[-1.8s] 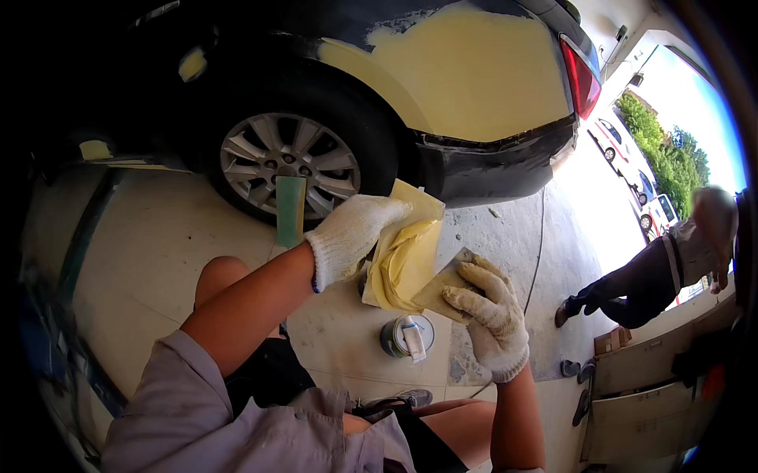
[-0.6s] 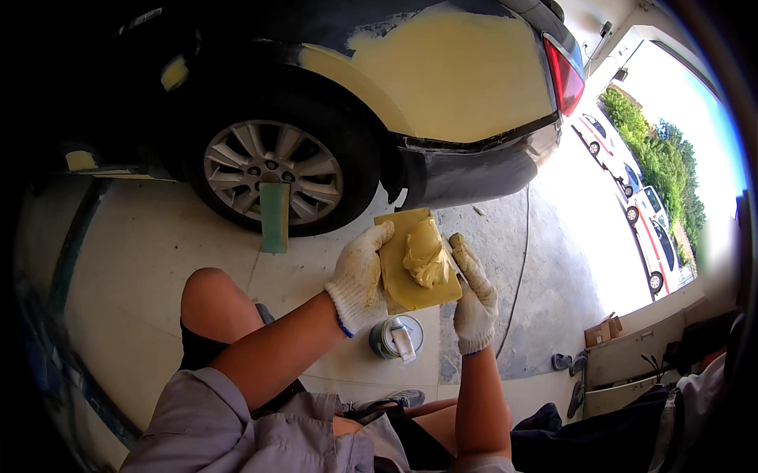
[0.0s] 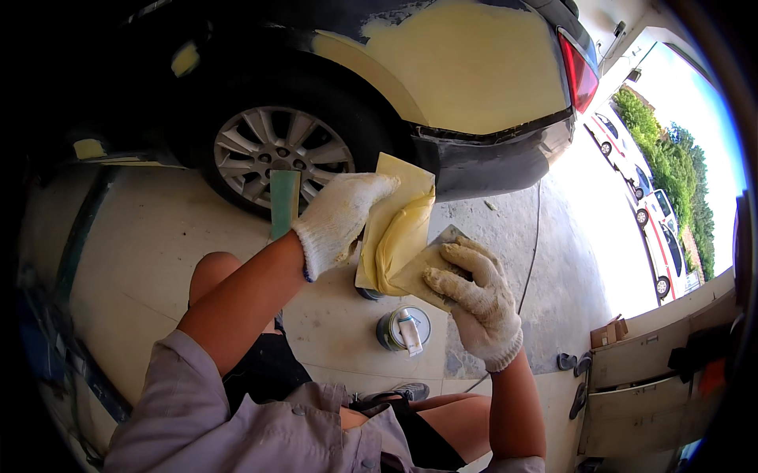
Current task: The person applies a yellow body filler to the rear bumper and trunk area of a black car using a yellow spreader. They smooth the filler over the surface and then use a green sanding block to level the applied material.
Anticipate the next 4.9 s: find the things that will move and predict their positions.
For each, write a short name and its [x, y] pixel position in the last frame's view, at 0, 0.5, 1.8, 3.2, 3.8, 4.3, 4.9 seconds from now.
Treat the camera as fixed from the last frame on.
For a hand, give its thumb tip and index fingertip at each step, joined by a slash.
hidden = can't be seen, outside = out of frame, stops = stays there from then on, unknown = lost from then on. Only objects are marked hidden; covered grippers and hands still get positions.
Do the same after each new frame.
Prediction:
flat mixing plate with yellow filler: [396, 225] [397, 110] [413, 234] [432, 254] [423, 267] [385, 210] [378, 218]
small metal putty scraper: [431, 267] [473, 212] [434, 235] [496, 248] [460, 268] [435, 282] [435, 282]
left hand: [387, 182]/[404, 191] [353, 53]/[382, 67] [421, 193]/[428, 213] [406, 211]/[441, 215] [413, 219]/[438, 228] [361, 221]/[369, 205] [349, 231]/[349, 198]
right hand: [448, 295]/[434, 275] [506, 245]/[495, 211] [461, 259]/[443, 233] [494, 274]/[502, 251] [439, 272]/[426, 263] [445, 289]/[436, 285] [453, 294]/[444, 284]

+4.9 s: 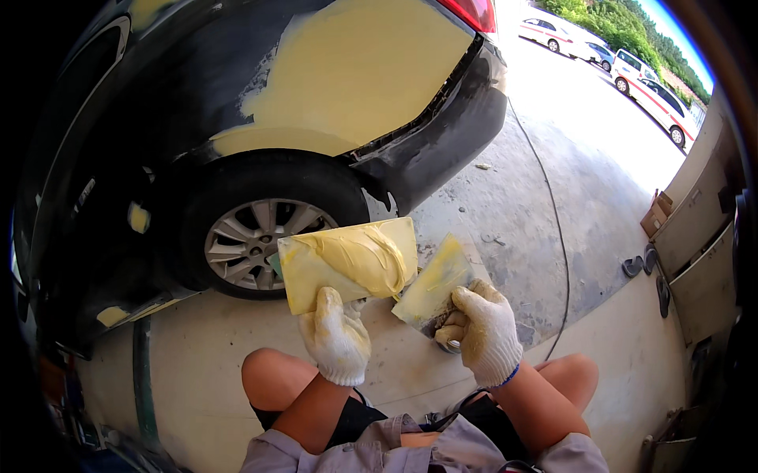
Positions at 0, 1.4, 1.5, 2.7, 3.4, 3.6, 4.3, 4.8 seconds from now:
flat mixing plate with yellow filler: [348, 263] [399, 297] [400, 297] [388, 291] [378, 288] [386, 276] [410, 272] [388, 286]
small metal putty scraper: [438, 286] [428, 279] [428, 279] [448, 287] [418, 317] [402, 293] [448, 254] [409, 296]
left hand: [327, 290]/[317, 259] [360, 280]/[395, 261] [361, 279]/[396, 261] [350, 250]/[376, 245] [349, 249]/[368, 249] [357, 235]/[375, 235] [362, 245]/[397, 230] [348, 245]/[373, 241]
right hand: [459, 290]/[449, 283] [435, 307]/[430, 281] [436, 308]/[430, 282] [464, 311]/[448, 294] [442, 334]/[418, 320] [432, 319]/[407, 299] [468, 272]/[446, 241] [434, 328]/[411, 316]

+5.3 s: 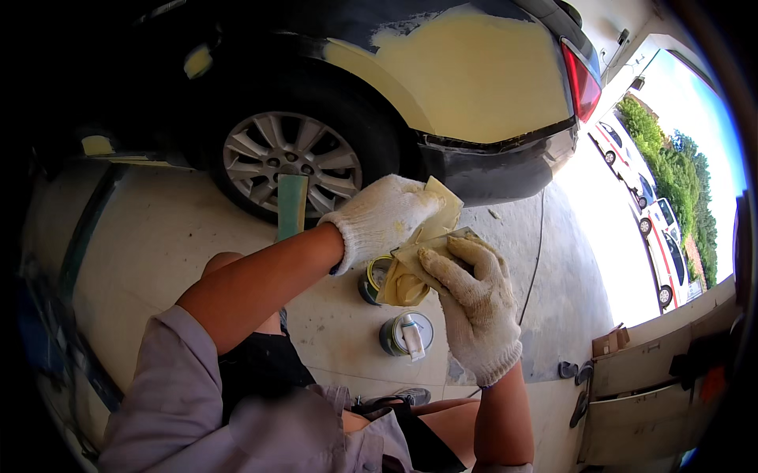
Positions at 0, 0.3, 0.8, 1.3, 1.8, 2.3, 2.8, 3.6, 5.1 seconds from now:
flat mixing plate with yellow filler: [424, 231] [470, 171] [436, 256] [419, 245] [442, 193] [436, 256] [407, 248] [421, 98] [446, 265]
small metal putty scraper: [429, 257] [464, 244] [475, 260] [444, 263] [443, 267] [479, 261] [431, 279] [486, 204] [481, 250]
left hand: [438, 199]/[444, 217] [465, 107]/[461, 111] [413, 208]/[441, 214] [406, 191]/[420, 199] [438, 137]/[442, 147] [408, 205]/[439, 207] [404, 196]/[424, 206] [387, 53]/[413, 60] [411, 225]/[443, 221]
right hand: [444, 287]/[431, 259] [483, 276]/[469, 242] [482, 282]/[483, 248] [449, 303]/[444, 278] [456, 298]/[442, 270] [489, 280]/[487, 245] [442, 312]/[437, 293] [521, 252]/[518, 204] [471, 275]/[472, 245]

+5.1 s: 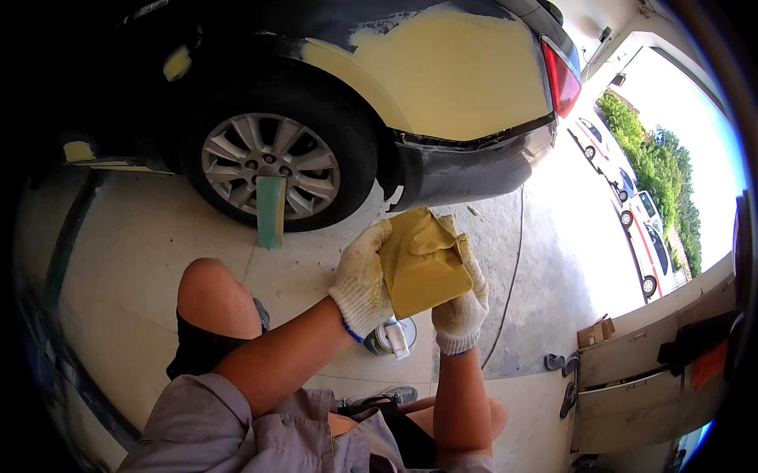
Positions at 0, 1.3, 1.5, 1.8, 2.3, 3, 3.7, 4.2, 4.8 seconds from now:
flat mixing plate with yellow filler: [423, 263] [364, 252] [373, 264] [359, 277] [375, 277] [276, 253] [234, 220] [206, 227] [205, 255]
small metal putty scraper: [457, 246] [418, 259] [425, 259] [431, 247] [410, 274] [314, 242] [309, 201] [287, 210] [261, 223]
left hand: [387, 224]/[418, 219] [355, 266]/[368, 242] [361, 260]/[378, 241] [333, 241]/[363, 237] [352, 229]/[393, 233] [241, 190]/[282, 194] [196, 190]/[226, 183] [175, 201]/[199, 195] [185, 221]/[204, 226]
right hand: [449, 272]/[448, 241] [433, 269]/[414, 269] [442, 266]/[423, 266] [447, 275]/[437, 260] [414, 302]/[419, 279] [321, 222]/[295, 216] [319, 207]/[316, 188] [300, 214]/[293, 207] [273, 223]/[264, 222]

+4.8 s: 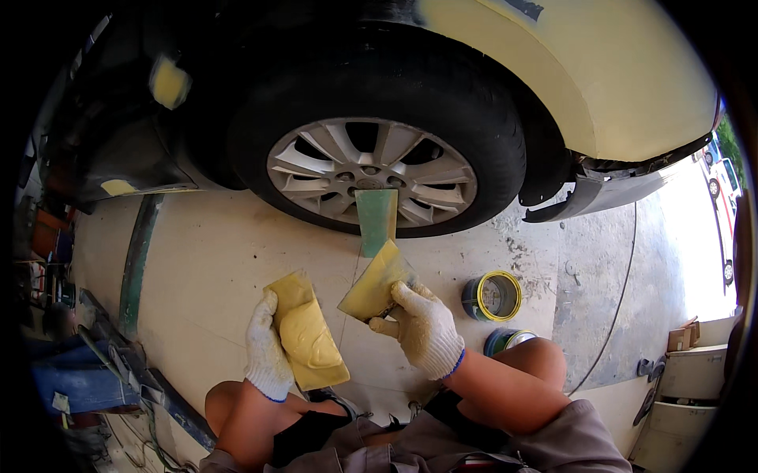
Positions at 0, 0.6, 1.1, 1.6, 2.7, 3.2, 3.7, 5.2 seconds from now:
flat mixing plate with yellow filler: [306, 331] [277, 327] [235, 302] hidden hidden hidden hidden hidden
small metal putty scraper: [378, 284] [277, 266] [259, 270] hidden hidden hidden hidden hidden
long green spreader: [377, 220] [376, 222] [362, 284] hidden hidden hidden hidden hidden
left hand: [267, 293]/[295, 288] [231, 296]/[257, 287] [222, 290]/[253, 275] unknown
right hand: [395, 287]/[381, 278] [371, 235]/[397, 235] [390, 327]/[396, 317] unknown

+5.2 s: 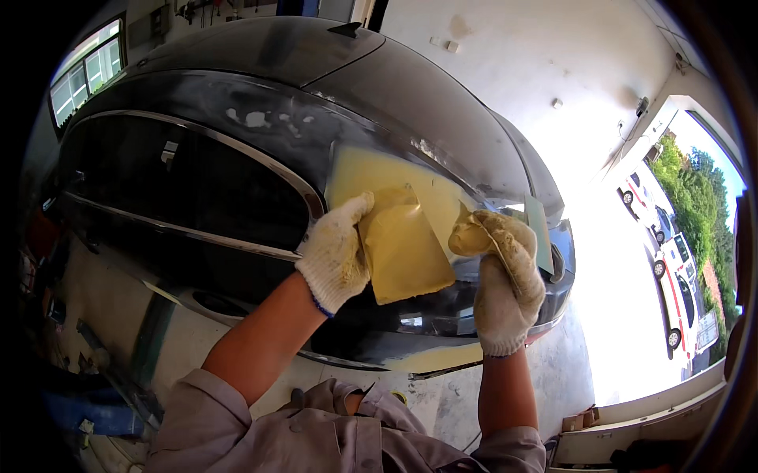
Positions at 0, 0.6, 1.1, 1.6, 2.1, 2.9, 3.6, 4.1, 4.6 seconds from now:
flat mixing plate with yellow filler: [403, 245] [389, 275] [397, 268] [453, 137] [438, 263] [391, 230] [436, 265] [351, 259] [319, 287]
small metal putty scraper: [476, 234] [448, 303] [417, 258] [459, 236] [475, 258] [439, 258] [465, 255] [467, 261] [520, 148]
left hand: [369, 193]/[402, 191] [376, 223]/[400, 228] [403, 222]/[415, 235] [426, 47]/[442, 68] [400, 219]/[429, 216] [375, 182]/[387, 190] [400, 230]/[427, 226] [324, 218]/[351, 214] [289, 248]/[312, 247]
right hand: [471, 264]/[484, 238] [450, 320]/[437, 306] [455, 276]/[420, 254] [476, 254]/[450, 229] [466, 271]/[467, 252] [454, 278]/[428, 257] [460, 269]/[456, 247] [481, 268]/[468, 238] [514, 159]/[504, 140]

